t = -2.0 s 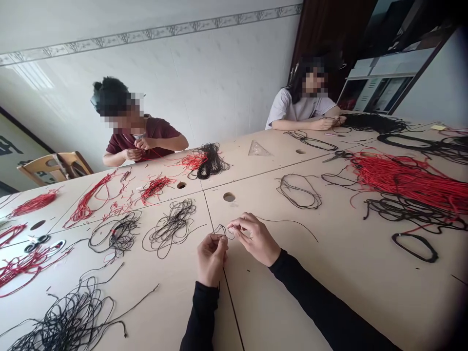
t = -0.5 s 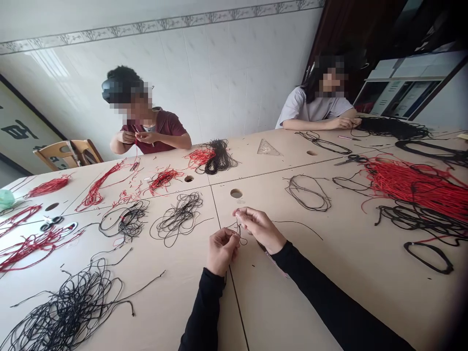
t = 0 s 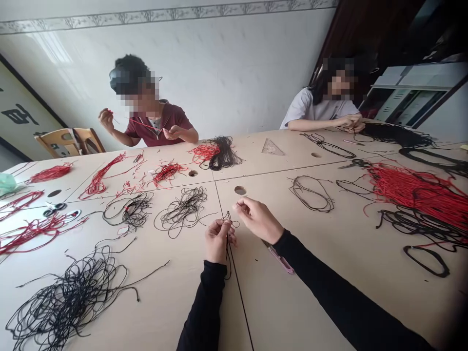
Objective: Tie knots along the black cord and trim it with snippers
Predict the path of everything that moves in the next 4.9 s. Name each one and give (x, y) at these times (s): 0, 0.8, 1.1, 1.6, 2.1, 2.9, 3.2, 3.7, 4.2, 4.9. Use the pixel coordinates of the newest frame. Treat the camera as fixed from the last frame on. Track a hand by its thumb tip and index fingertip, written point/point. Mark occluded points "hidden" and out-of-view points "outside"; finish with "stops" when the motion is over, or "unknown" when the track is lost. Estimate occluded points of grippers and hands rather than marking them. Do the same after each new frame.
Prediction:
left hand: (232, 219)/(230, 226) (237, 221)/(238, 223) (237, 222)/(238, 223) (241, 222)/(236, 227) (244, 224)/(239, 229) (238, 221)/(235, 224) (238, 222)/(236, 224) (242, 223)/(237, 226) (236, 223)/(231, 226) (235, 223)/(231, 227)
right hand: (233, 206)/(233, 210) (241, 218)/(240, 222) (241, 221)/(240, 225) (240, 218)/(240, 226) (239, 220)/(241, 227) (238, 221)/(241, 228) (239, 219)/(240, 226) (240, 219)/(240, 226) (240, 221)/(235, 223) (239, 221)/(234, 221)

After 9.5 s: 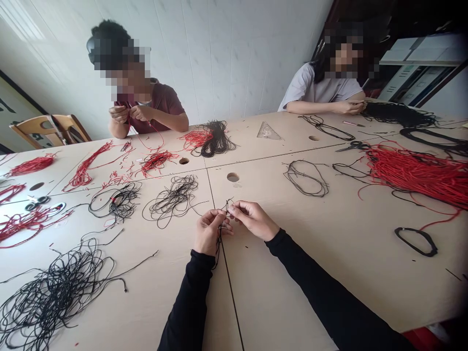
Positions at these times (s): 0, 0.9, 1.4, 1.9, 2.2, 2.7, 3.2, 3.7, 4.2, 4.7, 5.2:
left hand: (227, 212)/(225, 215) (226, 211)/(223, 214) (207, 204)/(206, 208) (228, 211)/(224, 214) (229, 211)/(224, 212) (224, 208)/(222, 212) (224, 207)/(221, 212) (221, 207)/(221, 211) (228, 210)/(224, 212) (226, 209)/(223, 212) (223, 208)/(223, 214)

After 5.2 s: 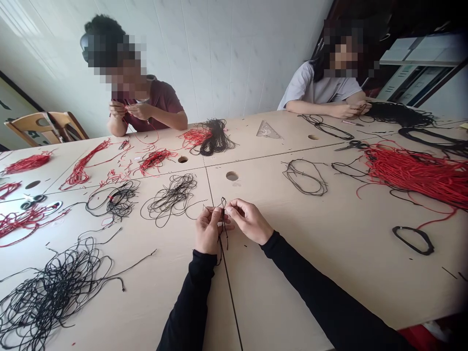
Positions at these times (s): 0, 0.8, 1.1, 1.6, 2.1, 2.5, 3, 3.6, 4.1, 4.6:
left hand: (222, 207)/(222, 213) (231, 211)/(227, 214) (230, 210)/(228, 215) (229, 210)/(228, 214) (227, 210)/(226, 214) (227, 209)/(227, 213) (228, 210)/(227, 213) (226, 210)/(224, 211) (226, 210)/(223, 213) (225, 215)/(226, 216)
right hand: (227, 208)/(226, 213) (227, 206)/(227, 213) (232, 200)/(231, 207) (230, 204)/(229, 212) (230, 204)/(231, 214) (230, 205)/(228, 212) (230, 204)/(229, 212) (229, 205)/(228, 214) (231, 211)/(229, 212) (230, 214)/(229, 217)

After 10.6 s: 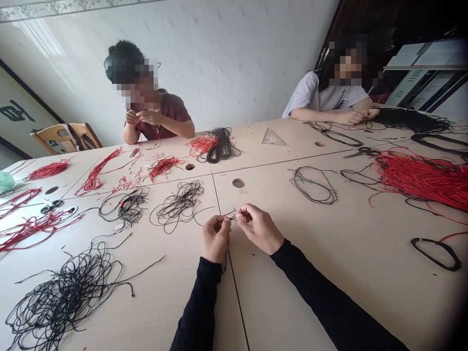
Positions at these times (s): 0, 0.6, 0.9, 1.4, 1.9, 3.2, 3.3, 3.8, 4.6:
black knotted cord: (230, 216) (228, 216) (224, 215) (215, 216) (227, 216) stops
left hand: (232, 216)/(229, 223) (228, 216)/(227, 222) (221, 214)/(219, 220) (212, 212)/(211, 216) (230, 217)/(227, 216) (230, 215)/(227, 220) stops
right hand: (239, 217)/(237, 217) (239, 211)/(239, 218) (257, 193)/(265, 215) (279, 198)/(283, 208) (234, 213)/(230, 214) (231, 220)/(231, 222) (232, 219)/(231, 223) (233, 216)/(233, 221) (233, 215)/(235, 219)

